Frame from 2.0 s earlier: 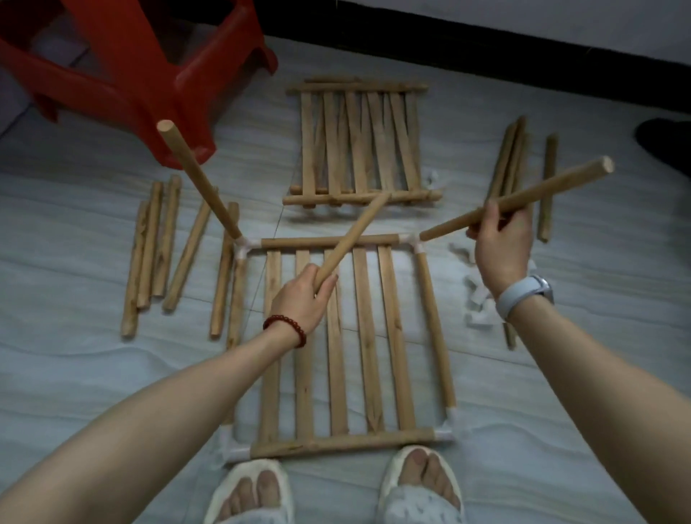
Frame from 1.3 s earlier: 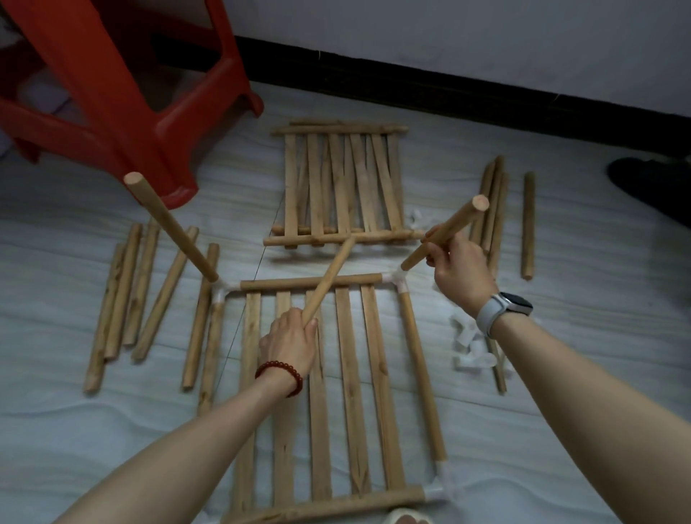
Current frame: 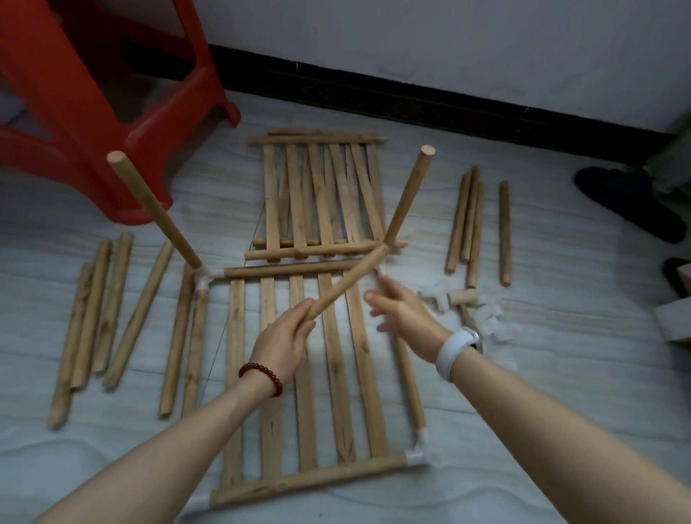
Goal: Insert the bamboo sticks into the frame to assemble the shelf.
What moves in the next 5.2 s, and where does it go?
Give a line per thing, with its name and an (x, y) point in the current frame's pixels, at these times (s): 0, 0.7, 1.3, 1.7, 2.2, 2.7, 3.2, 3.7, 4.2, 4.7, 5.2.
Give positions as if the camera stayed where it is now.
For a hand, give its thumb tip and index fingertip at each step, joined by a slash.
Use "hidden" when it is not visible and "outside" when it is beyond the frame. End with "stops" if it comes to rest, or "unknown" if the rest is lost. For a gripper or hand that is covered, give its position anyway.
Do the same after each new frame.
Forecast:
bamboo stick: (345, 283) outside outside outside outside stops
bamboo stick: (176, 341) (176, 341) (176, 341) (176, 341) (176, 341) (159, 354) (45, 411) (115, 440) (92, 450) (104, 450) (80, 473)
left hand: (312, 318)/(317, 296) (334, 461)/(376, 429) (343, 452)/(379, 429) (369, 463)/(382, 418) (169, 381)/(159, 368) (174, 423)/(170, 412) (166, 449)/(148, 440) (175, 447)/(157, 456) (133, 413)/(161, 457) (146, 411)/(166, 461) (227, 464)/(209, 443)
right hand: (365, 293)/(368, 274) (541, 410)/(519, 422) (506, 448)/(499, 447) (486, 460)/(481, 466) (265, 396)/(260, 377) (285, 502)/(260, 454) (279, 438)/(247, 421) (287, 442)/(249, 420) (295, 439)/(248, 418) (302, 443)/(250, 423) (293, 408)/(280, 388)

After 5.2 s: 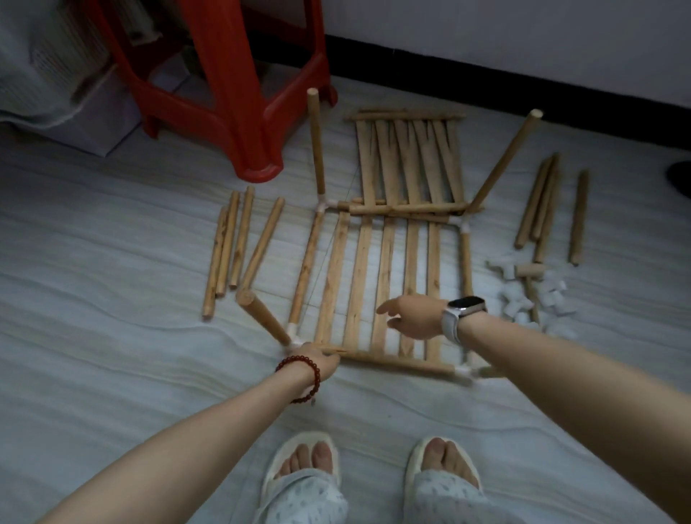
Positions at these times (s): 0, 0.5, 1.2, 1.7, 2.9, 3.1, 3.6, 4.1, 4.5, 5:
bamboo stick: (492, 372) (492, 372) (492, 372) (612, 401) (543, 388) (525, 369) stops
white plastic corner connector: hidden (530, 322) (609, 314) (665, 356) (638, 389) (620, 369) stops
white plastic corner connector: hidden hidden hidden hidden hidden hidden (582, 303) (576, 185) (572, 102) (549, 103)
left hand: (336, 349)/(318, 339) (463, 314)/(466, 284) (527, 327)/(534, 321) (602, 379)/(609, 383) (619, 380)/(602, 378) (621, 320)/(584, 325) (505, 263)/(498, 231) (538, 134)/(522, 108) (537, 126)/(546, 110) (519, 106)/(528, 112)
right hand: (389, 317)/(376, 305) (544, 305)/(533, 289) (606, 310)/(596, 305) (680, 339)/(658, 321) (628, 343)/(620, 379) (658, 330)/(616, 335) (564, 324)/(570, 311) (597, 178)/(590, 185) (590, 93)/(598, 89) (561, 91)/(546, 72)

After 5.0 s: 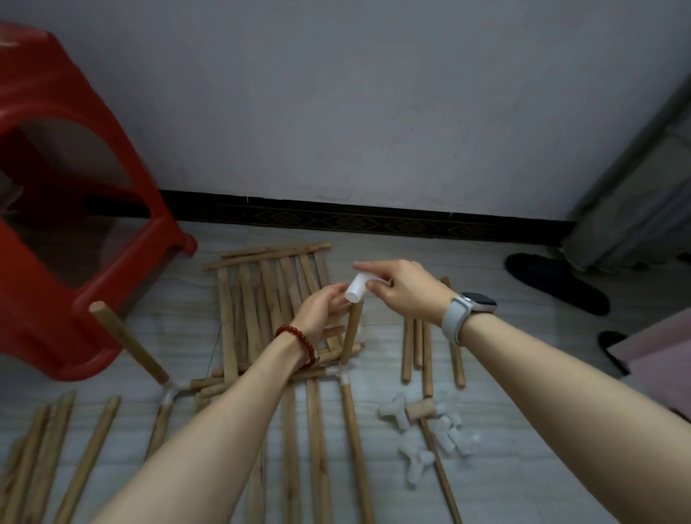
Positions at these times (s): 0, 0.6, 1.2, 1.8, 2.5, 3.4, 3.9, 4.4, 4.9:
bamboo stick: (351, 330) (348, 340) (359, 336) (356, 343) hidden (364, 351) stops
white plastic corner connector: (361, 284) (361, 289) (385, 285) (375, 291) (375, 294) (361, 289) stops
white plastic corner connector: hidden hidden hidden hidden hidden hidden (432, 415) outside outside
left hand: (337, 285)/(351, 284) (357, 308)/(365, 297) (365, 315)/(372, 299) (365, 311)/(374, 308) (374, 314)/(383, 305) (372, 484)/(369, 434) (351, 459)/(351, 423) outside outside
right hand: (365, 276)/(350, 255) (356, 297)/(352, 276) (383, 284)/(373, 267) (361, 309)/(374, 273) (360, 288)/(371, 280) (432, 425)/(431, 401) (430, 411)/(427, 401) outside/(126, 516) outside

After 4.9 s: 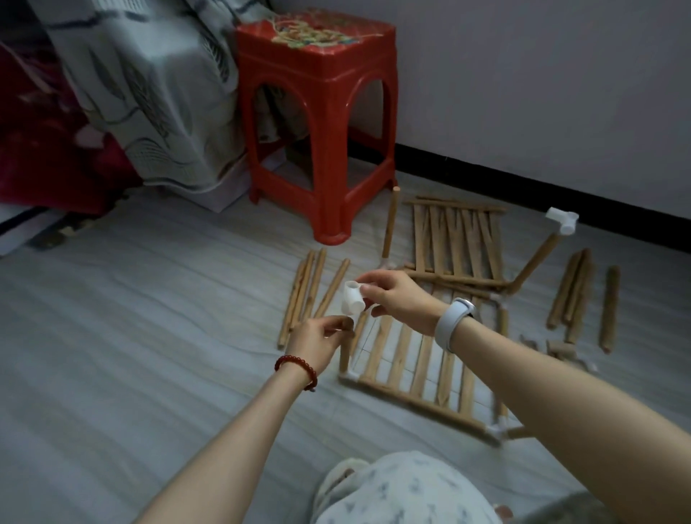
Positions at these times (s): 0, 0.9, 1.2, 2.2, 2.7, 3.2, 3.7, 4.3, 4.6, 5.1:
white plastic corner connector: (352, 299) (357, 317) (357, 319) hidden hidden hidden hidden hidden hidden hidden
white plastic corner connector: (545, 336) (545, 336) (545, 336) (545, 336) (543, 344) (494, 246) (430, 214) (420, 240) (426, 236) (421, 239)
left hand: (349, 328)/(352, 319) (344, 296)/(356, 319) (341, 300)/(359, 321) (485, 362)/(488, 332) (480, 401)/(472, 362) (449, 253)/(446, 250) (404, 237)/(411, 230) (408, 255)/(416, 251) (422, 218)/(427, 227) (415, 223)/(421, 241)
right hand: (361, 285)/(350, 285) (385, 269)/(383, 257) (415, 273)/(408, 264) (541, 379)/(538, 357) (540, 351)/(537, 325) (490, 247)/(484, 231) (434, 209)/(429, 203) (420, 227)/(410, 226) (445, 229)/(441, 219) (540, 234)/(533, 227)

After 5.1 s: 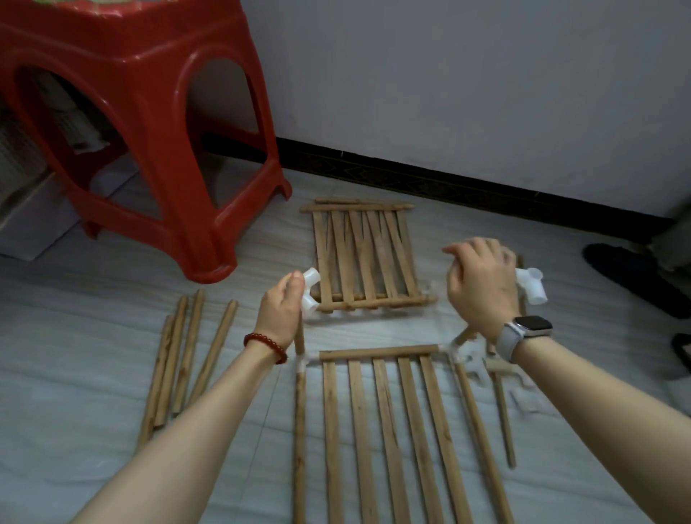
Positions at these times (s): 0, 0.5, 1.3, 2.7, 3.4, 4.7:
bamboo stick: (468, 334) (491, 320) (502, 336) (325, 354) stops
slatted bamboo shelf panel: (364, 255) (364, 255) (364, 255) (370, 256) (399, 185) (491, 308)
slatted bamboo frame with corner joints: (389, 438) (389, 438) (389, 438) (389, 438) (389, 438) (417, 496)
left hand: (297, 268)/(309, 292) (331, 249)/(320, 274) (326, 260)/(318, 277) (279, 327)/(270, 301) (284, 315)/(273, 270) (349, 519)/outside
right hand: (454, 263)/(446, 252) (498, 263)/(505, 274) (500, 268)/(504, 274) (367, 294)/(362, 299) (467, 268)/(449, 276) (647, 413)/(639, 422)

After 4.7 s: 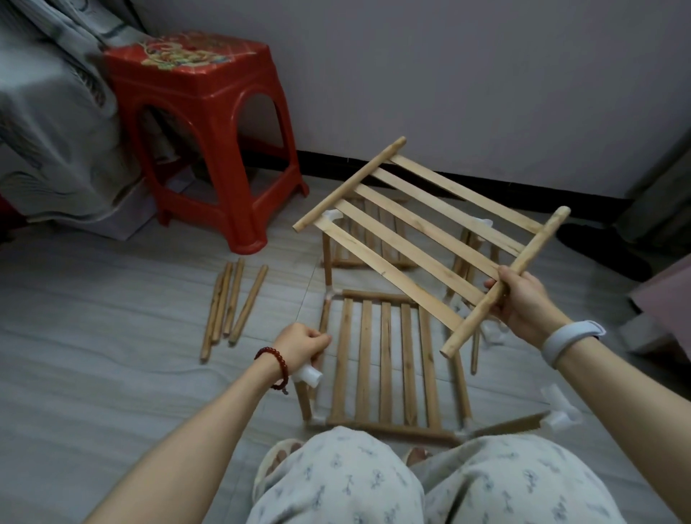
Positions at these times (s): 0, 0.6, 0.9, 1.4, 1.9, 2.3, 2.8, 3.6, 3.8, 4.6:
bamboo stick: (303, 400) (431, 439) stops
white plastic corner connector: (308, 374) (462, 418) stops
white plastic corner connector: (330, 216) (330, 216) (341, 207) (303, 242) (245, 332) (236, 330) (243, 339) stops
slatted bamboo shelf panel: (429, 234) (454, 213) (450, 210) (430, 212) (357, 246) (370, 259) (366, 262) (368, 266) (367, 271) (370, 274)
slatted bamboo frame with corner joints: (385, 362) (413, 336) (412, 331) (397, 334) (344, 358) stops
left hand: (332, 335)/(319, 354) (420, 319)/(407, 340) (347, 231)/(343, 218) (303, 243)/(297, 253) (254, 312)/(251, 320) (250, 312)/(251, 326) (243, 291)/(254, 303) (231, 292)/(248, 320) (232, 293)/(247, 330) (257, 286)/(263, 311)
right hand: (499, 268)/(492, 271) (524, 255)/(519, 257) (513, 255)/(509, 255) (500, 251)/(496, 249) (450, 247)/(448, 253) (461, 261)/(457, 265) (454, 271)/(450, 273) (458, 272)/(457, 280) (460, 278)/(457, 288) (457, 290)/(456, 300)

